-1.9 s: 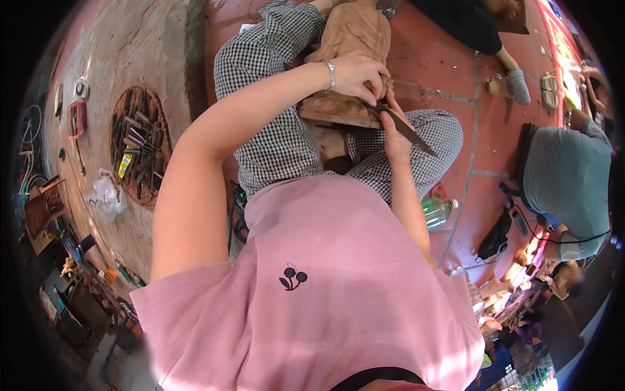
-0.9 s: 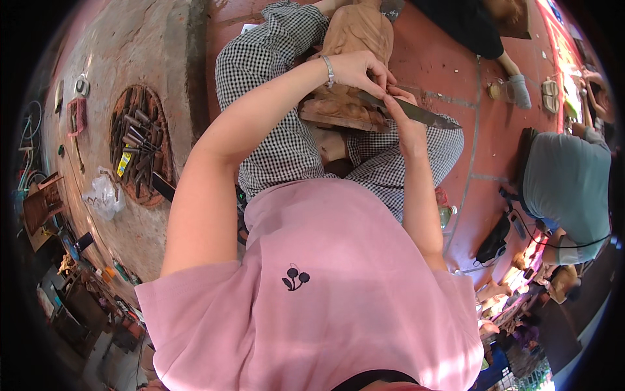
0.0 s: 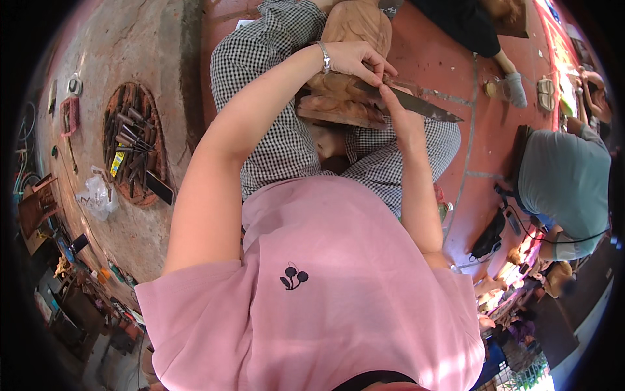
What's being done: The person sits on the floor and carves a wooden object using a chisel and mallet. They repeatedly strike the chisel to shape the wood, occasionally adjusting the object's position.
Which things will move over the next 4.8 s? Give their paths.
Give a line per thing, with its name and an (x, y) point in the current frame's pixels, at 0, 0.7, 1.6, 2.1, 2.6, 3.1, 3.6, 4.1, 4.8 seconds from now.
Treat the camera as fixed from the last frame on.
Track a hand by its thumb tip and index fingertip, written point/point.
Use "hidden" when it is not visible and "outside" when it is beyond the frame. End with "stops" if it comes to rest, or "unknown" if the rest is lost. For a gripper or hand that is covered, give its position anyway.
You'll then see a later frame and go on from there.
long flat steel carving blade: (413, 104) (418, 128) (384, 107) (377, 101) (361, 89) (403, 111) (396, 99) (409, 93) (407, 99)
left hand: (379, 85)/(370, 83) (351, 94)/(357, 67) (332, 55)/(328, 36) stops
right hand: (384, 89)/(387, 86) (404, 112)/(396, 110) (359, 96)/(364, 94) (358, 92)/(362, 92) (351, 89)/(361, 86) (360, 95)/(366, 89) (359, 90)/(368, 84) (366, 87)/(373, 84) (367, 93)/(376, 85)

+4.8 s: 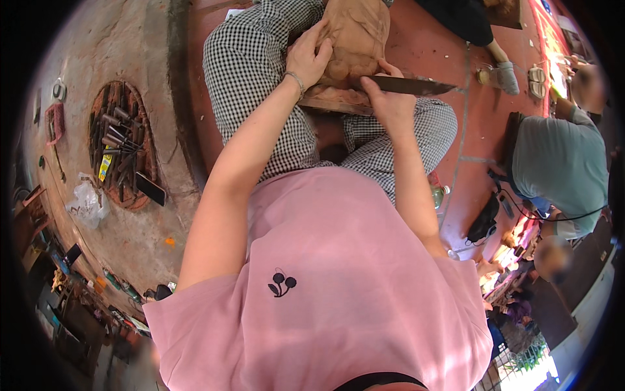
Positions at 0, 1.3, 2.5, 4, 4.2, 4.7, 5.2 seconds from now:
carved wooden Buddha statue: (353, 45) (350, 45) (348, 45) (342, 38) (341, 38) (340, 39) (364, 38)
long flat steel carving blade: (406, 86) (427, 87) (407, 97) (402, 87) (400, 84) (402, 85) (383, 120)
left hand: (328, 41)/(324, 20) (325, 41)/(321, 21) (317, 42)/(315, 21) (307, 41)/(306, 22) unknown
right hand: (366, 80)/(374, 72) (390, 79)/(390, 77) (386, 86)/(382, 78) (379, 80)/(376, 78) (368, 79)/(370, 77) (374, 80)/(375, 76) (366, 97)/(375, 96)

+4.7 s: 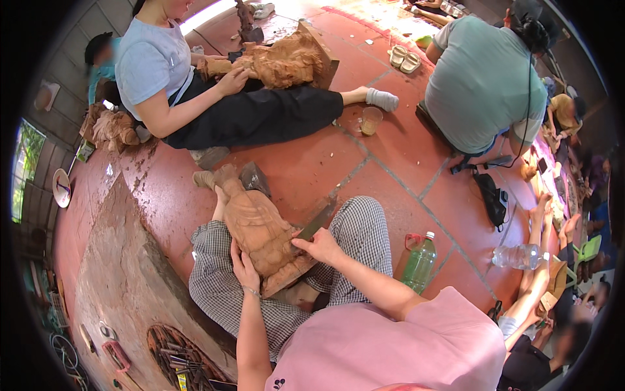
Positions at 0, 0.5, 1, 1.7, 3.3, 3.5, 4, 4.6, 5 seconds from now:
long flat steel carving blade: (314, 225) (321, 262) (307, 255) (294, 253) (488, 122) (488, 131) (365, 201) (372, 197) (357, 224)
left hand: (243, 252)/(234, 239) (296, 268)/(297, 257) (292, 268)/(292, 252) (285, 270)/(286, 256) (289, 268)/(293, 258) (290, 267)/(294, 259) (291, 267)/(295, 258) (294, 261)/(290, 250) (296, 262)/(294, 254)
right hand: (294, 243)/(296, 236) (297, 260)/(301, 254) (291, 257)/(291, 249) (287, 256)/(288, 247) (484, 118)/(495, 108) (479, 121)/(484, 116) (354, 188)/(353, 189) (356, 188)/(355, 190) (334, 214)/(332, 214)

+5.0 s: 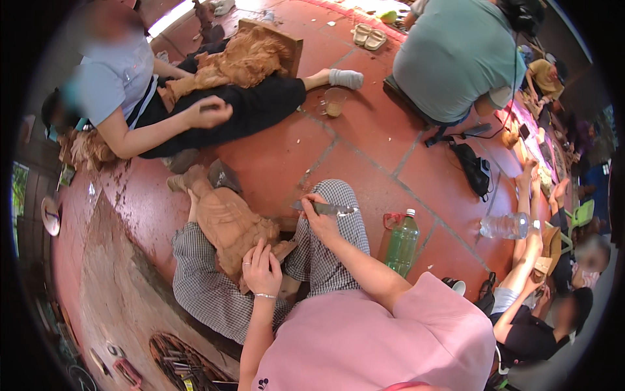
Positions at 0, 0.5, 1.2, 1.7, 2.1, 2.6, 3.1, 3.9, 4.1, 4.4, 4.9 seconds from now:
long flat steel carving blade: (328, 209) (297, 233) (291, 214) (291, 210) (286, 207) (286, 204) (289, 209) (287, 205) (308, 213) (306, 225) (293, 231)
left hand: (271, 255)/(268, 247) (269, 256)/(265, 247) (280, 256)/(273, 239) (290, 259)/(283, 241) (292, 259)/(284, 242) (291, 259)/(284, 246) (288, 258)/(282, 251) (288, 258)/(284, 249) (286, 259)/(284, 251) (284, 261)/(282, 257) (284, 263)/(281, 263)
right hand: (303, 201)/(302, 202) (273, 245)/(273, 239) (273, 230)/(274, 226) (274, 223)/(274, 218) (273, 218)/(274, 216) (273, 218)/(272, 217) (270, 225)/(270, 220) (275, 219)/(274, 220) (286, 223)/(288, 223) (277, 237)/(280, 234) (269, 242)/(269, 238)

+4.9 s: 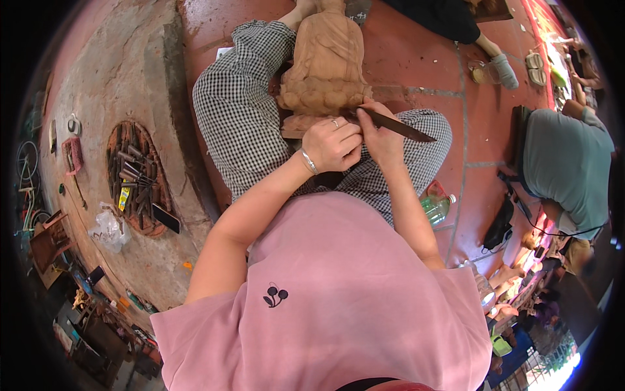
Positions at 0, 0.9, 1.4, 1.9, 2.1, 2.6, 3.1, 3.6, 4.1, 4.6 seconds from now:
long flat steel carving blade: (393, 124) (388, 118) (408, 104) (415, 123) (410, 128) (391, 120) (393, 124) stops
left hand: (354, 141)/(355, 140) (356, 144)/(352, 145) (356, 143)/(352, 144) (356, 140)/(352, 141) (362, 119)/(360, 117) (359, 104)/(356, 101) stops
right hand: (359, 110)/(361, 106) (358, 110)/(362, 104) (368, 101)/(370, 100) (385, 110)/(385, 109) (390, 114)/(387, 114) (370, 107)/(369, 103) stops

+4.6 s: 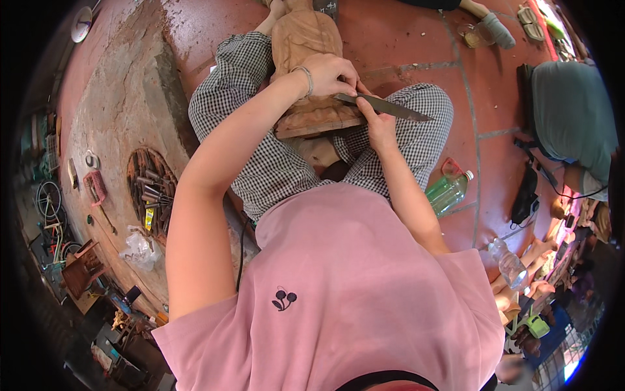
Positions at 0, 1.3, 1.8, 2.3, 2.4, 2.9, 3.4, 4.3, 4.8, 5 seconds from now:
long flat steel carving blade: (388, 108) (387, 97) (394, 104) (382, 119) (388, 121) (394, 116) (399, 112) (323, 74) (180, 109) (220, 91)
left hand: (352, 92)/(347, 89) (358, 93)/(352, 88) (351, 95)/(345, 90) (339, 98)/(338, 92) (339, 96)/(338, 90) (353, 93)/(356, 86) (342, 93)/(350, 77) (316, 76)/(326, 82) (198, 105)/(199, 104) (230, 102)/(230, 98)
right hand: (358, 97)/(357, 86) (364, 92)/(359, 81) (360, 96)/(358, 89) (344, 107)/(348, 102) (348, 104)/(350, 100) (360, 101)/(358, 96) (376, 96)/(371, 93) (344, 118)/(337, 122) (460, 133)/(455, 135) (429, 147)/(426, 150)

